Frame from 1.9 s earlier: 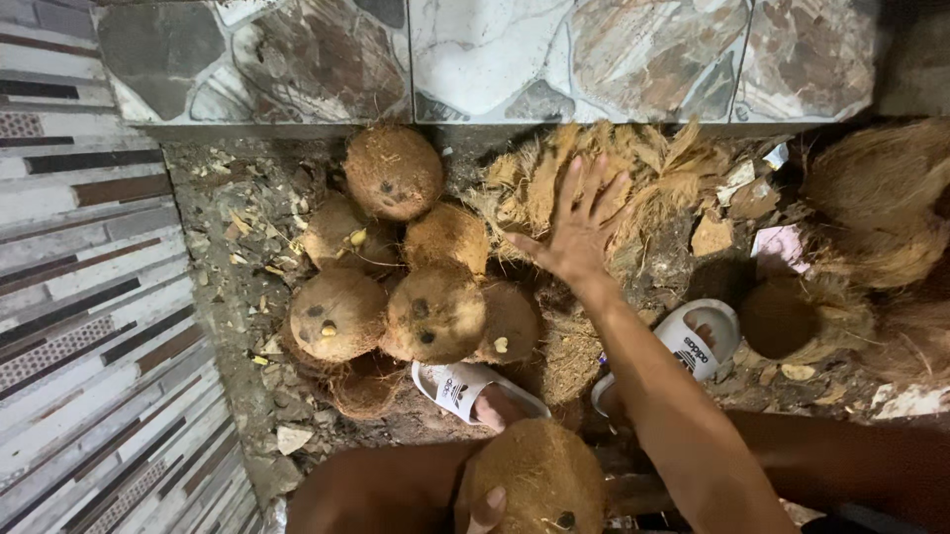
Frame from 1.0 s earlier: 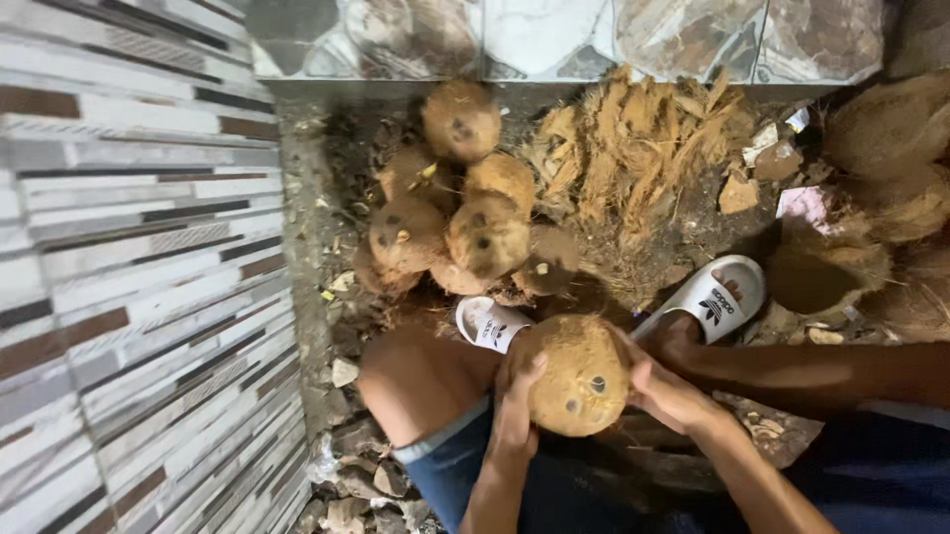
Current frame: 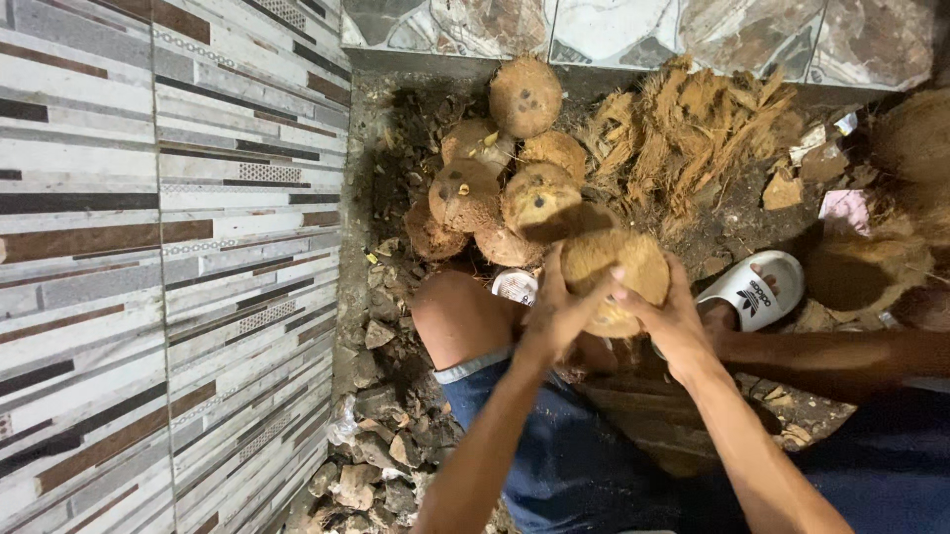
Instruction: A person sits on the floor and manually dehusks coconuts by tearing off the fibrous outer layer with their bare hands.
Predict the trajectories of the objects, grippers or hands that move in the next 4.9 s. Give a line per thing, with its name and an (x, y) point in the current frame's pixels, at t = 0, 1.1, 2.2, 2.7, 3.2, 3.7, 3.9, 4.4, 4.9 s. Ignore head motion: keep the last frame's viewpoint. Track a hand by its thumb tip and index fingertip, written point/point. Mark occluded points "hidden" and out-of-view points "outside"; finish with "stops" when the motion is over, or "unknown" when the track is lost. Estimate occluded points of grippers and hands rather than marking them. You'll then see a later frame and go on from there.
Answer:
smooth dehusked coconut: (613, 280) (502, 130) (504, 124) (510, 131) stops
left hand: (638, 276)/(580, 249) (485, 128)/(461, 104) (481, 115)/(463, 100) (424, 154)/(416, 142) (426, 362)/(427, 354) (385, 346)/(382, 337) (600, 301)/(574, 275) (842, 284)/(812, 264) outside/(911, 242)
right hand: (608, 297)/(649, 260) (485, 144)/(531, 97) (511, 108)/(548, 84) (626, 215)/(632, 199) (664, 330)/(666, 318) (751, 347)/(730, 322) (782, 330)/(772, 306) (889, 278)/(894, 300) (881, 268)/(882, 280)

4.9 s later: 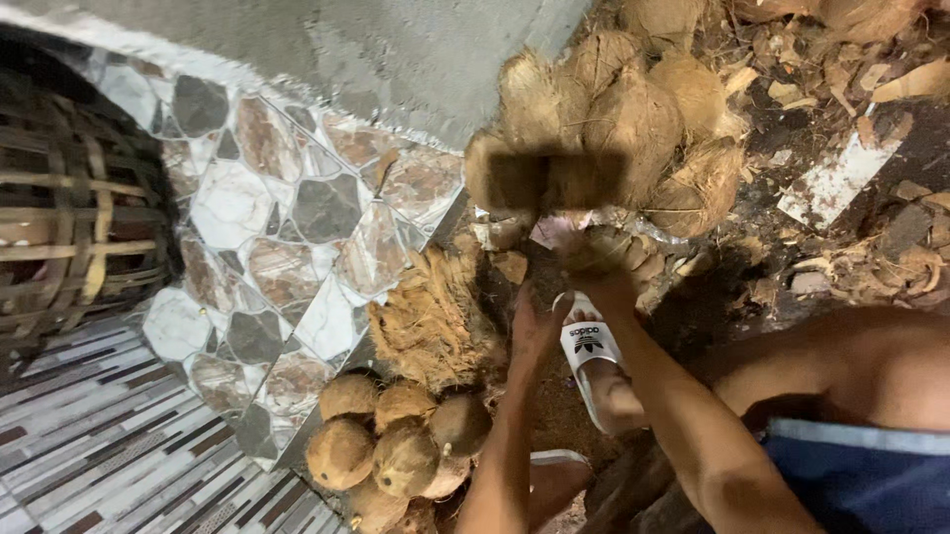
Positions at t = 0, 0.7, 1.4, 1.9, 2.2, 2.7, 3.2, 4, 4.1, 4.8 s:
coconut with fibrous tuft: (594, 255) (607, 252) (599, 264) (553, 343) (512, 405) (518, 509) outside outside outside outside
left hand: (575, 299)/(532, 287) (615, 247)/(565, 243) (617, 279)/(578, 251) (576, 393)/(536, 357) (532, 532)/(468, 475) outside outside outside outside outside
right hand: (565, 287)/(592, 271) (609, 271)/(632, 242) (606, 286)/(638, 251) (559, 364)/(598, 339) (505, 465)/(550, 400) outside outside outside outside outside

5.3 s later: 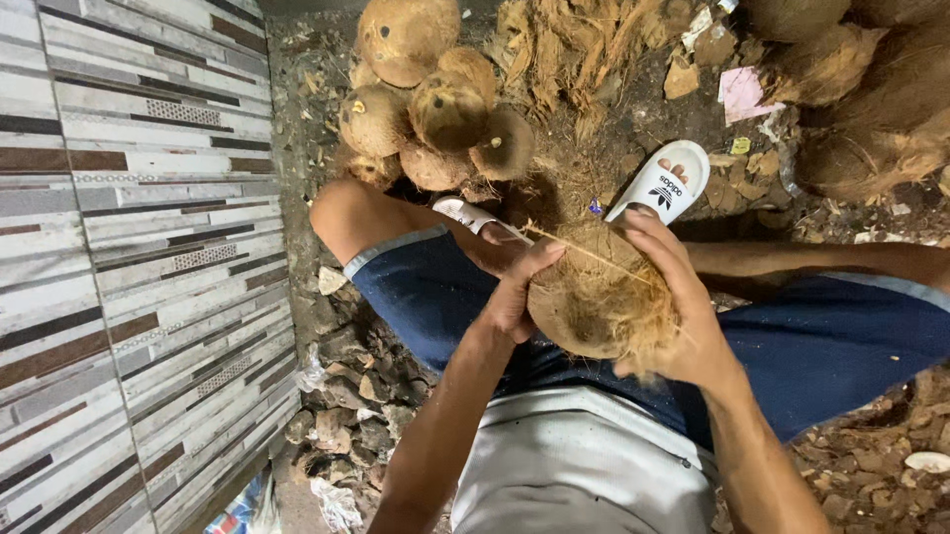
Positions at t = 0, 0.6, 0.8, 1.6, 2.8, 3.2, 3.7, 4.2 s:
coconut with fibrous tuft: (597, 292) (594, 295) (596, 297) (609, 282) (609, 290) (604, 289) (614, 293) (628, 261)
left hand: (569, 243)/(586, 245) (575, 248)/(582, 244) (576, 250)/(583, 243) (582, 254)/(603, 233) (584, 258)/(598, 235) (585, 255)/(597, 240) (575, 263)/(597, 259) (593, 325)/(598, 205)
right hand: (621, 385)/(630, 240) (692, 273)/(643, 310) (712, 265)/(668, 326) (813, 249)/(761, 319) (787, 292)/(721, 341) (683, 347)/(672, 357) (774, 263)/(753, 335) (747, 261)/(723, 321)

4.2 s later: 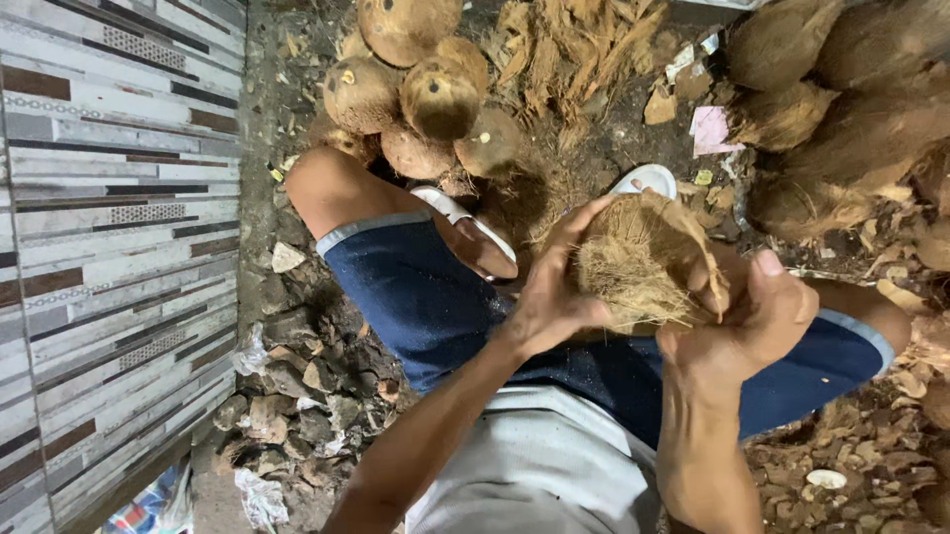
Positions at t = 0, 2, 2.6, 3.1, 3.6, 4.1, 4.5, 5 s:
coconut with fibrous tuft: (640, 263) (633, 270) (620, 279) (610, 275) (607, 276) (611, 299) (606, 292) (599, 279)
left hand: (605, 320)/(608, 207) (616, 285)/(607, 219) (541, 297)/(578, 258) (616, 270)/(619, 217) (609, 269)/(611, 222) (585, 231)/(602, 251) (620, 240)/(601, 232) (609, 234)/(612, 218)
right hand: (757, 273)/(723, 329) (809, 249)/(747, 340) (690, 316)/(655, 324) (753, 296)/(730, 335) (717, 298)/(669, 283) (629, 280)/(643, 257) (680, 233)/(693, 249) (686, 282)/(649, 291)

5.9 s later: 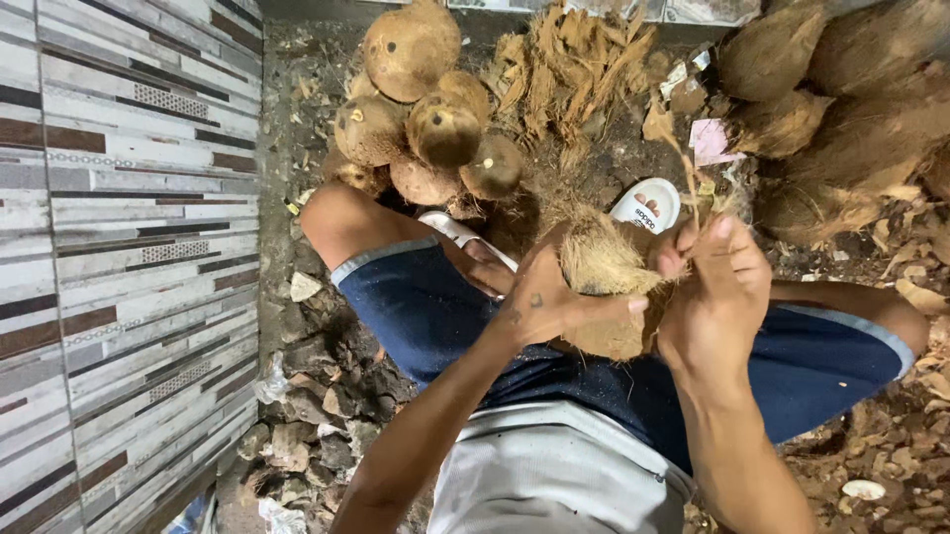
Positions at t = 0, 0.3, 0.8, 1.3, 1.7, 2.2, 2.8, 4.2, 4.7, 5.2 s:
coconut with fibrous tuft: (609, 288) (608, 298) (599, 296) (608, 306) (616, 309) (633, 321) (606, 324) (598, 312) (598, 309) (607, 303)
clump of coconut husk fibers: hidden hidden hidden hidden hidden hidden hidden (658, 274) (646, 266) (755, 272)
left hand: (642, 304)/(617, 230) (635, 307)/(632, 261) (623, 325)/(619, 257) (620, 321)/(617, 264) (639, 329)/(616, 280) (622, 298)/(615, 254) (544, 312)/(549, 254) (530, 285)/(538, 250) (561, 277)/(578, 271) (533, 254)/(557, 241)
right hand: (720, 226)/(687, 255) (679, 289)/(650, 279) (753, 226)/(744, 269) (736, 308)/(682, 270) (766, 245)/(708, 316) (816, 219)/(747, 263) (773, 222)/(732, 296) (854, 282)/(769, 333) (659, 291)/(636, 306) (832, 256)/(759, 305)

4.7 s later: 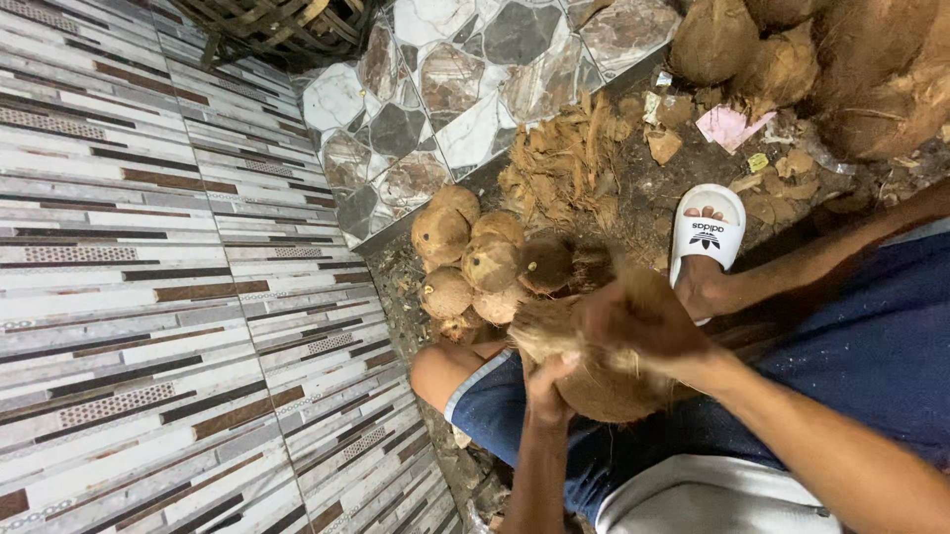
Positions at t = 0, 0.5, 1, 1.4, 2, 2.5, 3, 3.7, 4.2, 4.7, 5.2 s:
coconut with fibrous tuft: (598, 360) (603, 352) (563, 347) (543, 337) (487, 369) (498, 330) (523, 280) (541, 299) (542, 295) (544, 291) (545, 287)
clump of coconut husk fibers: (626, 304) (719, 260) (634, 268) (807, 294) (646, 243) (593, 266) (615, 186) (583, 131) stops
left hand: (575, 345)/(594, 331) (548, 337)/(572, 313) (530, 349)/(531, 320) (489, 333)/(514, 314) (443, 370)/(459, 345) (466, 328)/(465, 329) (503, 272)/(486, 284) (524, 304)/(514, 309) unknown
right hand: (589, 335)/(600, 349) (693, 240)/(682, 302) (577, 310)/(568, 295) (707, 250)/(707, 242) (609, 282)/(619, 290) (590, 284)/(593, 300) (602, 204)/(620, 190) (522, 170)/(566, 121) (529, 215)/(553, 174) (528, 213)/(560, 179) (522, 180)/(548, 143)

